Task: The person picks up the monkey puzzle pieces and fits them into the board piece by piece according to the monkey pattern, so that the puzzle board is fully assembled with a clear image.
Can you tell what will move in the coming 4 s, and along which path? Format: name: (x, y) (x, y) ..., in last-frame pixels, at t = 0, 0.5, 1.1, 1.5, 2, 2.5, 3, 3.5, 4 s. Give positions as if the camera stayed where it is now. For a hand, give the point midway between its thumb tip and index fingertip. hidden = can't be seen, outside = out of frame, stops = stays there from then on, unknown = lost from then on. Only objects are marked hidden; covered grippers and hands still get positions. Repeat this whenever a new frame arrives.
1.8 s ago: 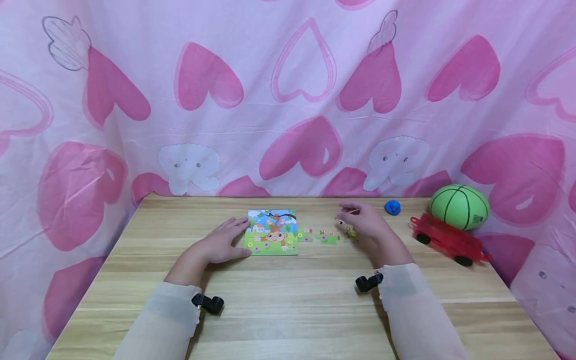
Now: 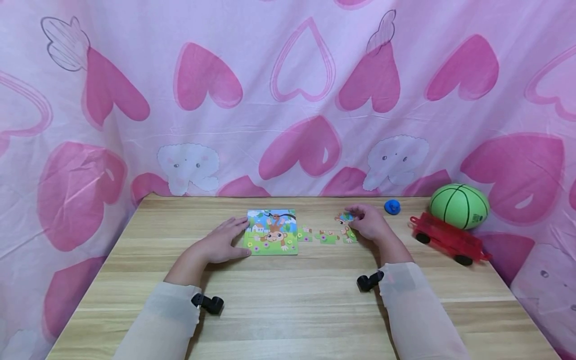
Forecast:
blue and green puzzle piece with monkey ear: (345, 218) (349, 216) (328, 213) (300, 215) (287, 223) (284, 225) (285, 228) stops
right hand: (349, 217) (349, 216) (328, 211) (301, 215) (287, 222) (284, 227) (282, 230) stops

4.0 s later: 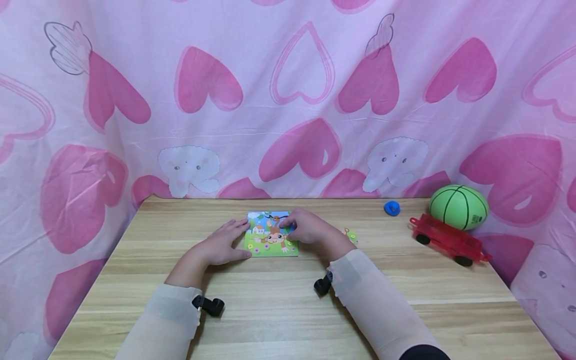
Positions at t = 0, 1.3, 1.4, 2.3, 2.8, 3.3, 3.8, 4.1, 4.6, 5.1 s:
green corner puzzle piece with flowers: (304, 238) (304, 238) (304, 238) (303, 234) (284, 240) (258, 241) (253, 241) stops
right hand: (283, 235) (306, 233) (305, 234) (303, 233) (281, 233) (259, 236) (254, 239) (254, 243) stops

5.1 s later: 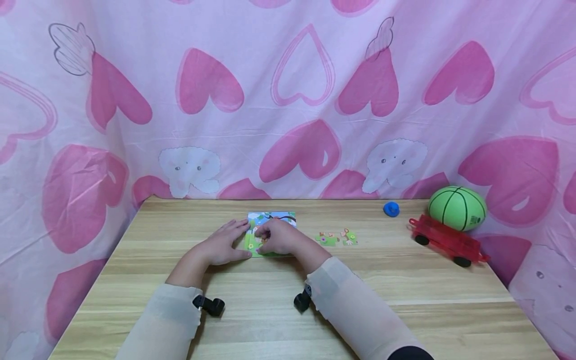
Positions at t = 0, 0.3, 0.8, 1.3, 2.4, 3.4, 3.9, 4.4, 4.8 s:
green edge puzzle piece with monkey body: (328, 239) (328, 239) (328, 239) hidden (327, 239) (313, 237) (284, 240) (273, 241) (271, 244)
right hand: (255, 246) (255, 246) (255, 244) (288, 230) (328, 238) (314, 233) (284, 236) (272, 237) (271, 244)

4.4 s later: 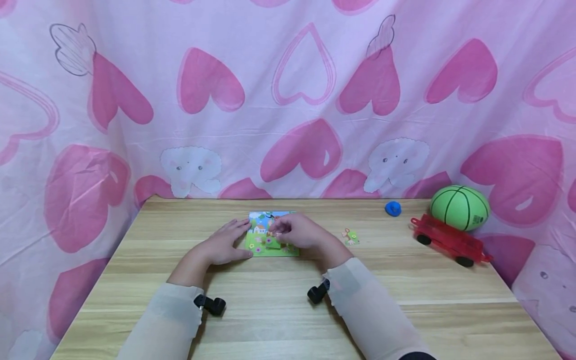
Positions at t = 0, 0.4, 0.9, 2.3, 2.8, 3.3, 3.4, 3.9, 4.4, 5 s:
green corner puzzle piece with monkey tail: (350, 236) (350, 236) (350, 236) (350, 236) (350, 236) (351, 237) (351, 237) (352, 236) (348, 234) (310, 234)
right hand: (273, 237) (272, 244) (271, 248) (321, 233) (357, 230) (355, 237) (355, 238) (354, 238) (348, 231) (309, 231)

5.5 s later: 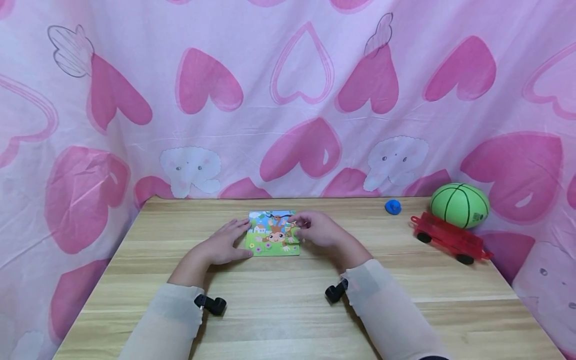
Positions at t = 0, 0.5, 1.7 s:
right hand: (291, 229) (287, 237) (287, 244)

